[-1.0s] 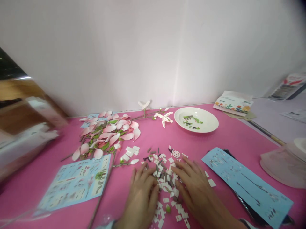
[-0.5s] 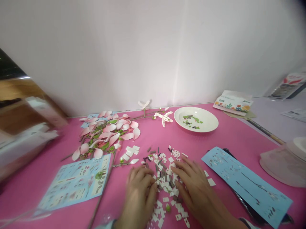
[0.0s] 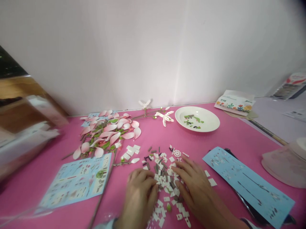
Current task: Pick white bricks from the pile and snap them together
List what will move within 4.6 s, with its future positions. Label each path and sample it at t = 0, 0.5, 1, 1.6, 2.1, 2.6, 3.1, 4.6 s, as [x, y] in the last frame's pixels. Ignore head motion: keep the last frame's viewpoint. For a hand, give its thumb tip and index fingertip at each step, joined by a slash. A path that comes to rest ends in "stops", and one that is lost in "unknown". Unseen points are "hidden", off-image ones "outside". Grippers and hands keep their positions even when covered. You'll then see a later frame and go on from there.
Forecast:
white brick (petal base): hidden hidden [163, 191] [165, 195] [167, 200] [167, 203] [168, 207] [167, 214]
small white brick: hidden hidden hidden [172, 196] [170, 201] [170, 204] [170, 208] [171, 215]
left hand: [156, 183]/[160, 188] [157, 182]/[162, 186] [164, 191]/[167, 195] [166, 193]/[167, 201] [167, 201]/[170, 208] [169, 204]/[172, 210] [168, 207]/[174, 211] [176, 221]/[174, 218]
right hand: [180, 179]/[171, 170] [180, 180]/[171, 169] [177, 191]/[166, 184] [176, 194]/[171, 198] [171, 199]/[168, 204] [171, 203]/[167, 206] [175, 203]/[173, 210] [175, 211]/[178, 223]

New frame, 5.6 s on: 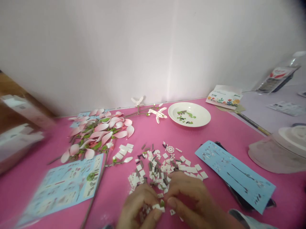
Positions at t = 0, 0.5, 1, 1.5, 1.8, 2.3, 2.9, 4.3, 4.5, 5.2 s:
white brick (petal base): [157, 207] [160, 206] [150, 194] [152, 193] [152, 192] [154, 192] [157, 196] [161, 202] [161, 203] [162, 206]
small white brick: [162, 209] [164, 208] [153, 195] [156, 194] [156, 193] [157, 193] hidden hidden hidden hidden
small white plate brick: hidden hidden hidden hidden hidden hidden [168, 192] [166, 203] [166, 204] [167, 208]
left hand: [159, 210]/[158, 211] [161, 209]/[160, 210] [151, 191]/[148, 203] [153, 193]/[152, 196] [153, 192]/[152, 194] [155, 192]/[153, 196] [160, 198]/[157, 199] [162, 202]/[161, 205] [162, 205]/[162, 206] [163, 207]/[163, 207]
right hand: [169, 197]/[172, 208] [167, 203]/[171, 211] [171, 183]/[173, 192] [184, 203]/[178, 207] [181, 202]/[175, 205] [178, 203]/[176, 205] [169, 190]/[168, 192] [160, 204]/[165, 208] [162, 206]/[165, 208] [164, 209]/[167, 213]

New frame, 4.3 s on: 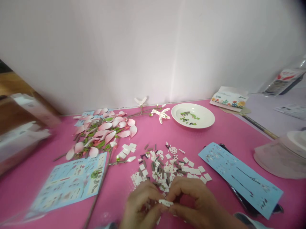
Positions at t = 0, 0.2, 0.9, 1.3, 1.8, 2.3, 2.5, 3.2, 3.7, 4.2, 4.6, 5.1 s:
white brick (petal base): [164, 202] [165, 203] [166, 207] [162, 201] [163, 214] [148, 186] [144, 182] [141, 182] [143, 183] [144, 183] [158, 199] [160, 203]
small white plate brick: [169, 204] [169, 205] [171, 209] [167, 202] [167, 212] hidden hidden hidden hidden hidden hidden hidden
left hand: [165, 203]/[164, 205] [166, 205]/[165, 206] [166, 208]/[166, 207] [162, 202]/[162, 207] [166, 215]/[161, 226] [145, 186]/[146, 200] [142, 181]/[146, 191] [141, 179]/[143, 191] [141, 180]/[144, 194] [143, 180]/[144, 194] [159, 196]/[158, 208] [160, 204]/[162, 209]
right hand: [163, 204]/[168, 209] [166, 206]/[169, 208] [167, 210]/[171, 214] [169, 204]/[171, 205] [171, 201]/[172, 209] [180, 173]/[183, 184] [181, 175]/[180, 184] [173, 186]/[169, 195] [172, 184]/[174, 196] [173, 182]/[173, 194] [174, 194]/[172, 202] [172, 203]/[165, 206]

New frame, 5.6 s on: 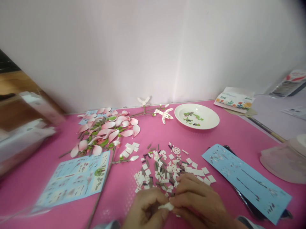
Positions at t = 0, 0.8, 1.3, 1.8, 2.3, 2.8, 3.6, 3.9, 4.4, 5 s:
white brick (petal base): [165, 207] [164, 209] [164, 212] [165, 213] [165, 215] [167, 216] [169, 205] [169, 206] [169, 207] [167, 215]
left hand: [164, 211]/[166, 205] [165, 210]/[163, 216] [164, 215]/[164, 214] [163, 215]/[165, 213] [164, 217]/[165, 214] [165, 217]/[165, 221] [167, 205]/[165, 209] [168, 206]/[165, 210] [170, 207]/[167, 211] [144, 179]/[155, 184]
right hand: [176, 203]/[172, 207] [174, 208]/[170, 210] [173, 212]/[171, 215] [174, 208]/[172, 213] [174, 208]/[172, 216] [172, 213]/[171, 222] [176, 200]/[174, 207] [177, 200]/[177, 210] [177, 200]/[175, 207] [180, 211]/[176, 218]

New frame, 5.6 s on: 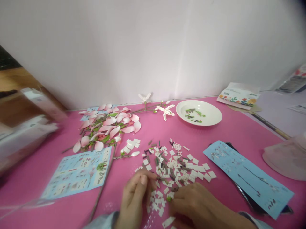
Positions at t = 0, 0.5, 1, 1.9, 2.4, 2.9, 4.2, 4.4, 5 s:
left hand: [145, 173]/[155, 179] [148, 178]/[159, 197] [166, 195]/[167, 212] [165, 190]/[171, 200] [159, 183]/[166, 195] [150, 176]/[159, 189] [139, 170]/[144, 167] [135, 171]/[139, 170] [135, 171]/[140, 175]
right hand: [181, 215]/[178, 225] [184, 213]/[181, 223] [182, 200]/[181, 210] [185, 185]/[186, 195] [187, 197]/[186, 205] [185, 193]/[187, 203] [183, 188]/[181, 199] [184, 188]/[182, 200] [184, 189]/[184, 200]

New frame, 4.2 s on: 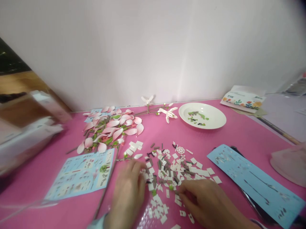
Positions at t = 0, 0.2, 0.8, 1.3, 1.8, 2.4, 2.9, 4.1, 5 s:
white clip brick: hidden hidden hidden [148, 172] [153, 177] [146, 172] [143, 169] hidden [165, 197]
left hand: [142, 173]/[147, 170] [137, 174]/[141, 173] [138, 173]/[142, 178] [149, 170]/[150, 173] [153, 178]/[156, 173] [144, 170]/[145, 169] [145, 170]/[148, 168] [143, 177]/[147, 182] [173, 201]/[170, 202]
right hand: [187, 193]/[185, 204] [187, 193]/[186, 206] [187, 193]/[188, 206] [187, 192]/[186, 204] [190, 180]/[190, 190] [194, 172]/[191, 179] [191, 176]/[189, 184] [187, 180]/[185, 189] [173, 197]/[177, 202]

